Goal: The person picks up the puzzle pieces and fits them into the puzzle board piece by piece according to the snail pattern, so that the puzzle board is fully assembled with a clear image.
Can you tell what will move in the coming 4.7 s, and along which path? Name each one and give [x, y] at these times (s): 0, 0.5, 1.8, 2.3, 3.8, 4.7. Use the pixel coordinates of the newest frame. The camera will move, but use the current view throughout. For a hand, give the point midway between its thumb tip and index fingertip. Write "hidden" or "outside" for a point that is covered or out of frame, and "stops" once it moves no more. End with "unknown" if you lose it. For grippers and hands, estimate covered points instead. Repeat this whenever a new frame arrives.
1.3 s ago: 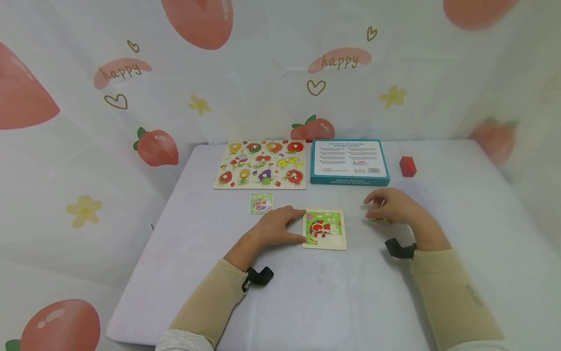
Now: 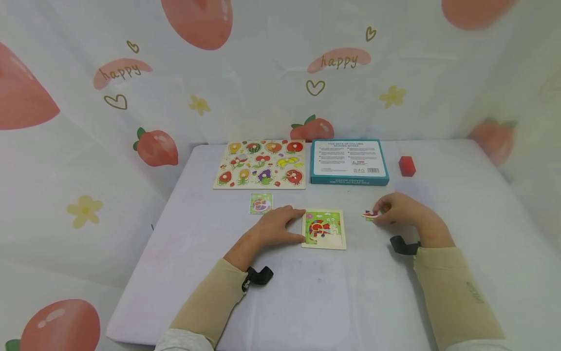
red and purple snail puzzle piece: [372, 214] [372, 199] [347, 202] [327, 222] [321, 236] [322, 237]
right hand: [372, 220] [374, 206] [348, 207] [329, 226] [324, 244] [350, 214]

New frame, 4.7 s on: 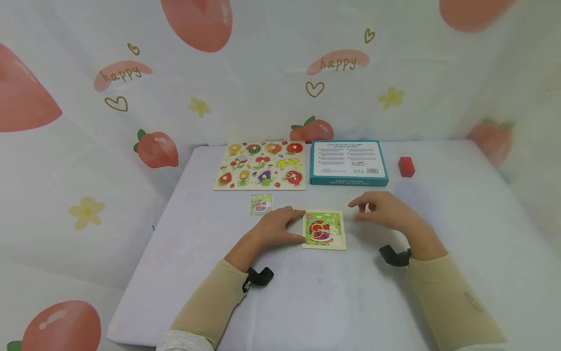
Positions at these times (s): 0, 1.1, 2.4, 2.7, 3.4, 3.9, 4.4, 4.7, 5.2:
green and red snail puzzle piece: [391, 218] [391, 218] [382, 210] [377, 203] [359, 203] [344, 215] [339, 231] [338, 236] hidden
right hand: [350, 214] [388, 216] [383, 217] [376, 210] [358, 208] [344, 218] [336, 235] [334, 241] unknown

